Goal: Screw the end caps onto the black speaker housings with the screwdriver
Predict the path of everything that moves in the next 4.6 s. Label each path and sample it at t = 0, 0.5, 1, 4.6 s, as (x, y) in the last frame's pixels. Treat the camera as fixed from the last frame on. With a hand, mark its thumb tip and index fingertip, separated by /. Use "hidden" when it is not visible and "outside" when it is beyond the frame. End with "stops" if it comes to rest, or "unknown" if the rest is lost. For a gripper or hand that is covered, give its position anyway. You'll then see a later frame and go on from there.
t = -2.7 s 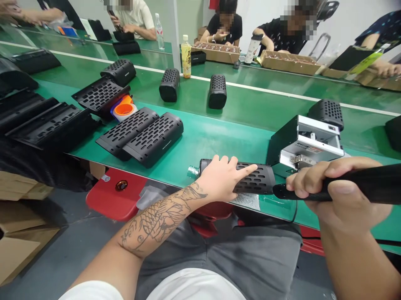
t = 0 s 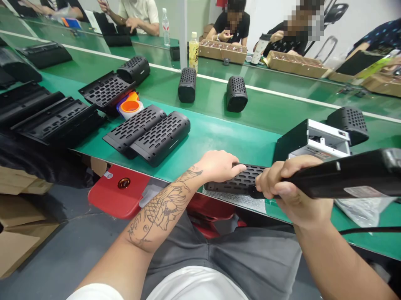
black electric screwdriver: (329, 178) (379, 161) hidden outside
left hand: (246, 167)/(238, 168) (243, 166)/(236, 169) (238, 173)/(239, 164) (209, 195)/(226, 169)
right hand: (285, 186)/(292, 179) (375, 143)/(372, 152) unknown

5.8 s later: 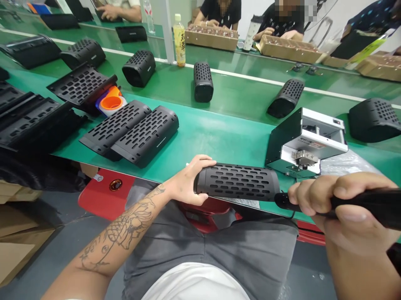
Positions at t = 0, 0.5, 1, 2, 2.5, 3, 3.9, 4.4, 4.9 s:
black electric screwdriver: (351, 205) (367, 155) (365, 162) (355, 194) (380, 149) (360, 158) (274, 198) outside outside
black perforated speaker housing: (237, 182) (239, 179) (241, 179) (239, 179) (243, 179) (238, 179) (234, 179) (235, 185) (236, 173)
left hand: (203, 197)/(217, 163) (209, 197)/(213, 158) (213, 197)/(216, 158) (213, 196)/(217, 159) (215, 197)/(216, 161) (219, 199)/(219, 161) (222, 200)/(220, 159) (235, 237)/(248, 219) (238, 193)/(244, 157)
right hand: (353, 212)/(349, 200) (362, 132)/(368, 143) unknown

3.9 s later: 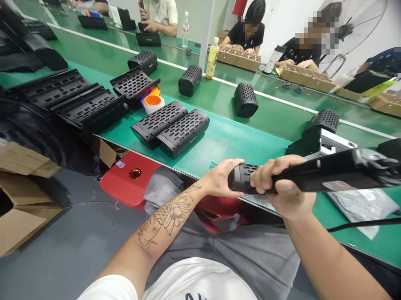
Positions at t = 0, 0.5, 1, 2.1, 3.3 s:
black electric screwdriver: (323, 174) outside outside (383, 186) hidden
left hand: (243, 197)/(244, 161) (252, 232)/(268, 215) (257, 194)/(265, 163) (260, 192)/(265, 163) (260, 164)/(247, 171)
right hand: (276, 185)/(272, 175) (391, 142)/(392, 150) outside (355, 187)/(350, 181) unknown

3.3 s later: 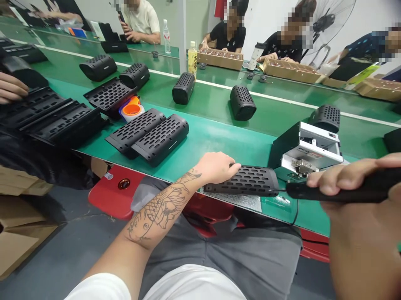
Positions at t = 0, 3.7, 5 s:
black electric screwdriver: hidden (243, 188) (266, 176)
black perforated speaker housing: (241, 180) (227, 181) (228, 181)
left hand: (239, 165)/(230, 173) (220, 201)/(223, 169) (218, 200)/(220, 165)

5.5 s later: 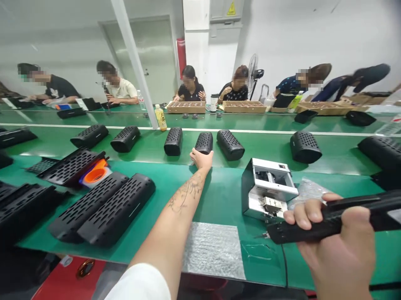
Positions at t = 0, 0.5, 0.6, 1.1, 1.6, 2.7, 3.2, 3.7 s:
black electric screwdriver: (335, 220) (352, 246) (350, 234) (327, 191) hidden (258, 273) (308, 202) outside
black perforated speaker housing: (204, 143) (213, 150) stops
black perforated speaker housing: (230, 144) (230, 141) (231, 144) (193, 209) (205, 242) (207, 240) (212, 239) (212, 238)
left hand: (210, 153)/(193, 148) (250, 148)/(229, 137) (245, 143)/(228, 137) (167, 244)/(187, 195) (168, 275)/(202, 239) (174, 270)/(203, 235) (187, 270)/(196, 225) (188, 271)/(181, 218)
right hand: (358, 205)/(327, 202) (392, 242)/(363, 228) (388, 233)/(361, 217) (291, 186)/(294, 191) unknown

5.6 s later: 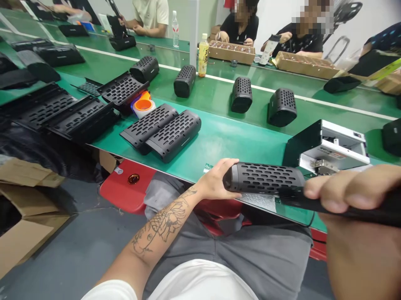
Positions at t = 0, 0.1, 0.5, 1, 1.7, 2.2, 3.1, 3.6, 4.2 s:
black electric screwdriver: hidden (333, 191) (302, 176) (320, 172) outside outside (394, 179) outside (387, 192)
black perforated speaker housing: (264, 179) (260, 178) (258, 179) (255, 178) (259, 184) (256, 172) (257, 173) stops
left hand: (241, 198)/(240, 161) (242, 199)/(241, 161) (242, 198)/(242, 161) (243, 197)/(241, 161) (263, 219)/(294, 217) (258, 191)/(270, 160) (259, 189)/(268, 160) (274, 193)/(266, 158) (262, 167)/(245, 168)

